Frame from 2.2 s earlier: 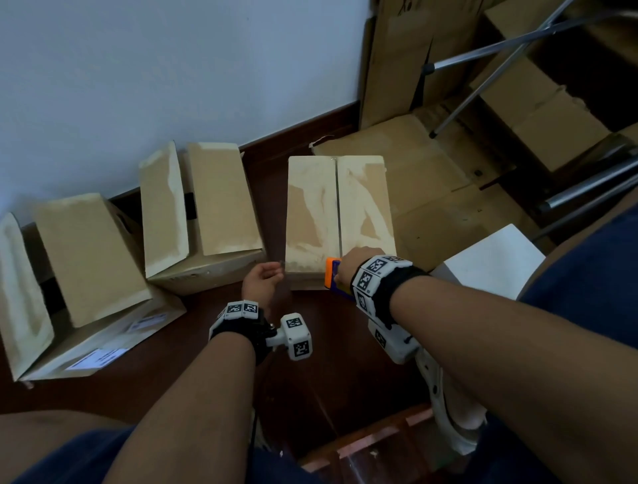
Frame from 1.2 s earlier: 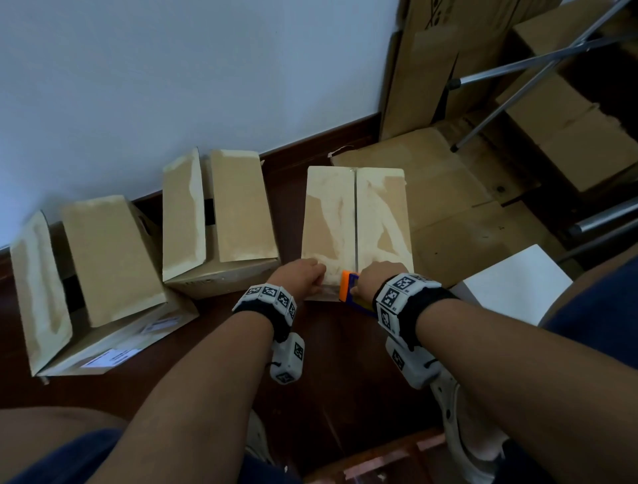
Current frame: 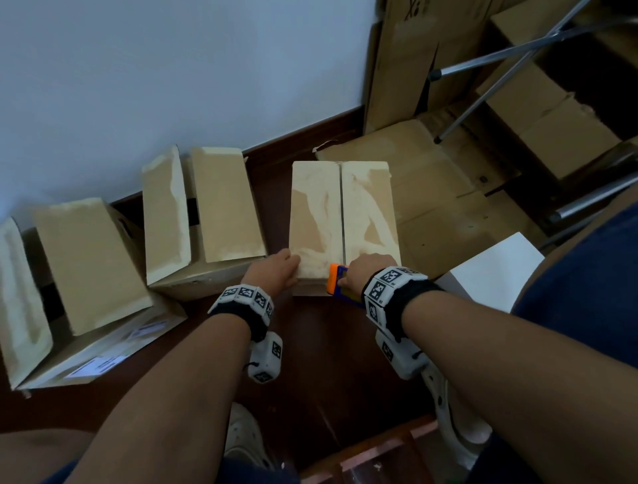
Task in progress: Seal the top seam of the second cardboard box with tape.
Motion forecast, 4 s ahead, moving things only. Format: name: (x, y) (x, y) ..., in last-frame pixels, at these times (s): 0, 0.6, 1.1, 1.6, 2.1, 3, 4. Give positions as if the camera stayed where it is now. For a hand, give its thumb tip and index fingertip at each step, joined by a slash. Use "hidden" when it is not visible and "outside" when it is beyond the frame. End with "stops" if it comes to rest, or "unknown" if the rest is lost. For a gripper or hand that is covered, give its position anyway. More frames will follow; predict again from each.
left hand: (295, 277)/(292, 265) (279, 280)/(278, 277) (283, 275)/(282, 277) (285, 275)/(280, 274) (285, 274)/(288, 270) (293, 273)/(289, 272) (310, 273)/(303, 269)

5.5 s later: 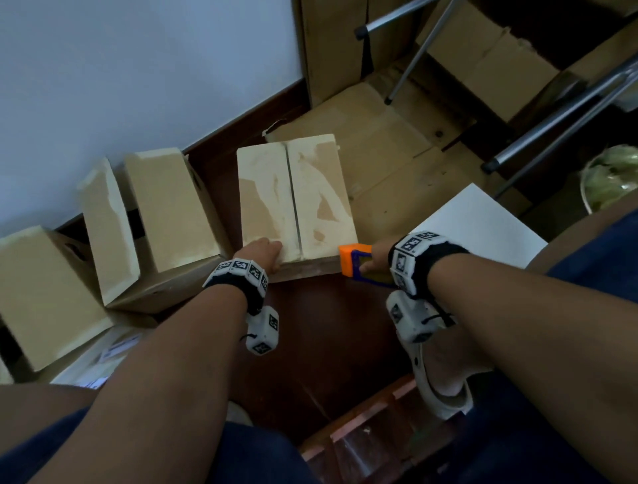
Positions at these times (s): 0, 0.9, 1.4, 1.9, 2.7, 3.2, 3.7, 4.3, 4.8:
orange and blue tape dispenser: (361, 262) (384, 258) (385, 255) (363, 253) (361, 246) (361, 245) (360, 246) (363, 245) (367, 248)
left hand: (276, 264)/(272, 256) (277, 263)/(271, 254) (275, 264)/(270, 255) (258, 251)/(255, 241) (304, 252)/(293, 238) (311, 250)/(296, 240) (327, 246)/(317, 237) (335, 245)/(333, 234) (334, 245)/(327, 239)
right hand: (362, 268)/(383, 271) (385, 265)/(409, 261) (385, 262)/(407, 258) (363, 259)/(385, 261) (368, 247)/(382, 250) (373, 244)/(377, 240) (362, 252)/(384, 255) (364, 252)/(390, 254) (367, 254)/(392, 253)

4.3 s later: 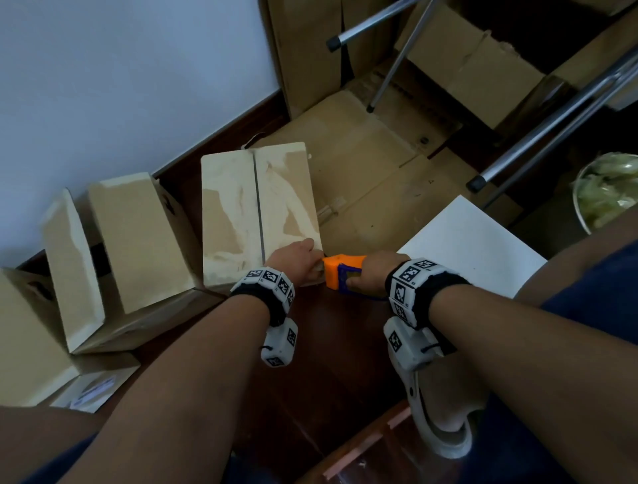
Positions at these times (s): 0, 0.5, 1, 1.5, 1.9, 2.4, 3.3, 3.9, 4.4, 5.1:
orange and blue tape dispenser: (347, 272) (351, 275) (350, 274) (364, 273) (359, 265) (342, 262) (350, 224) (265, 215) stops
left hand: (318, 270)/(316, 258) (318, 270)/(310, 264) (313, 272)/(307, 261) (312, 274)/(307, 263) (317, 275)/(307, 264) (318, 274)/(310, 264) (318, 276)/(309, 266) (224, 253)/(222, 258) (256, 287)/(279, 262) (247, 288)/(281, 264)
right hand: (347, 280)/(375, 280) (351, 281)/(378, 279) (352, 282)/(378, 279) (366, 281)/(391, 279) (361, 273)/(383, 281) (343, 267)/(367, 269) (343, 219)/(359, 239) (282, 227)/(272, 217) (320, 277)/(296, 256) (333, 272)/(331, 281)

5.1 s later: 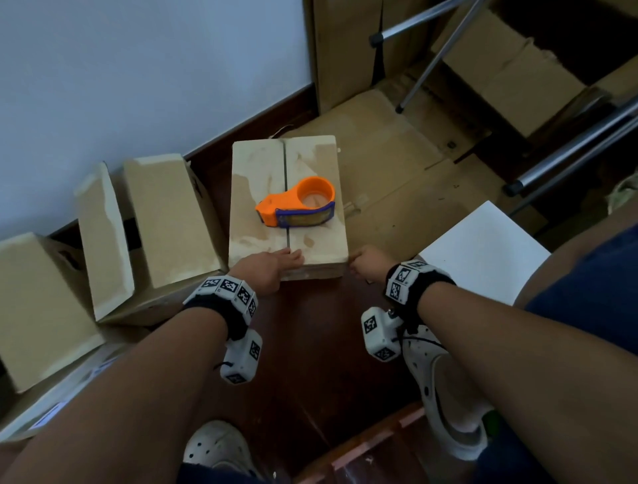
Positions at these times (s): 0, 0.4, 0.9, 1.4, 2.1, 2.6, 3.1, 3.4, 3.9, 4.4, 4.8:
orange and blue tape dispenser: (298, 205) (298, 205) (298, 205) (298, 205) (298, 205) (298, 205) (298, 205) (298, 205) (300, 216) (327, 165) (330, 174)
closed cardboard box with peeled patches: (288, 208) (288, 208) (288, 208) (288, 208) (288, 208) (288, 208) (288, 208) (288, 208) (286, 208) (281, 156) (289, 149)
left hand: (271, 274)/(305, 253) (272, 274)/(304, 256) (272, 273)/(305, 254) (272, 275)/(304, 256) (311, 257)/(300, 255) (335, 255)/(329, 241) (277, 268)/(273, 256) (273, 269)/(262, 262) (257, 265)/(255, 227) (270, 205)/(268, 187) (247, 209)/(248, 185)
right hand: (356, 265)/(352, 275) (348, 268)/(338, 254) (360, 266)/(356, 274) (346, 273)/(352, 261) (344, 263)/(350, 250) (345, 251)/(344, 248) (348, 251)/(343, 252) (346, 252)/(347, 242) (314, 229)/(318, 217) (323, 186)/(337, 185) (325, 192)/(338, 197)

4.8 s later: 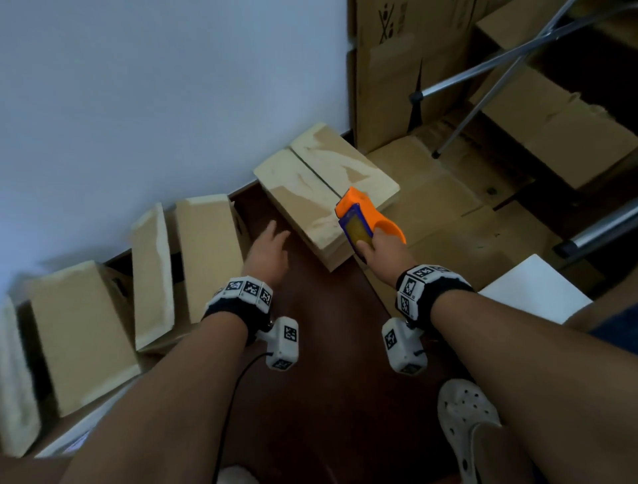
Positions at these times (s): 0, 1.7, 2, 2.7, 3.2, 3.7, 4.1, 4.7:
orange and blue tape dispenser: (365, 222) (345, 280) (353, 293) (358, 316) (343, 318) (347, 323) (328, 305) (335, 312)
brown cardboard box with pale-edged flaps: (189, 271) (278, 305) (296, 324) (299, 332) (299, 334) (267, 336) (266, 335) (286, 334)
left hand: (282, 251)/(285, 228) (289, 353)/(290, 315) (321, 365)/(314, 343) (273, 381)/(296, 324) (293, 371)/(290, 332) (270, 389)/(263, 341) (260, 347)/(244, 299) (286, 361)/(284, 327)
right hand: (359, 240)/(373, 245) (345, 298)/(362, 304) (351, 312)/(372, 323) (366, 337)/(378, 338) (344, 338)/(365, 332) (350, 341)/(366, 331) (328, 325)/(344, 321) (331, 329)/(343, 320)

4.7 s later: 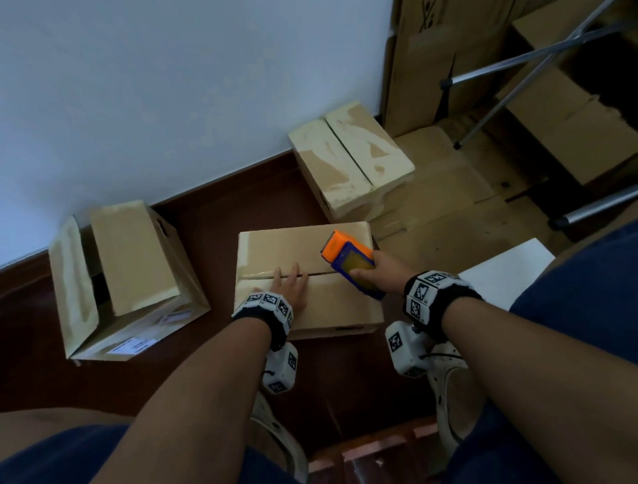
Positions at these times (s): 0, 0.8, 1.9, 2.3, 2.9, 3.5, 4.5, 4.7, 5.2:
orange and blue tape dispenser: (352, 261) (341, 276) (314, 267) (303, 274) (292, 272) (305, 276) stops
brown cardboard box with pale-edged flaps: (306, 279) (326, 288) stops
left hand: (304, 301)/(304, 274) (305, 248)/(315, 252) (234, 232)/(240, 233) (233, 251)/(238, 250) (229, 262)/(232, 260) (240, 267)/(244, 266) (259, 271)/(257, 272) (269, 278)/(239, 271) (251, 260)/(264, 274)
right hand: (349, 271)/(359, 268) (333, 275)/(348, 282) (302, 264)/(326, 273) (290, 275)/(318, 278) (277, 268)/(304, 267) (294, 270)/(322, 277) (299, 272)/(327, 283) stops

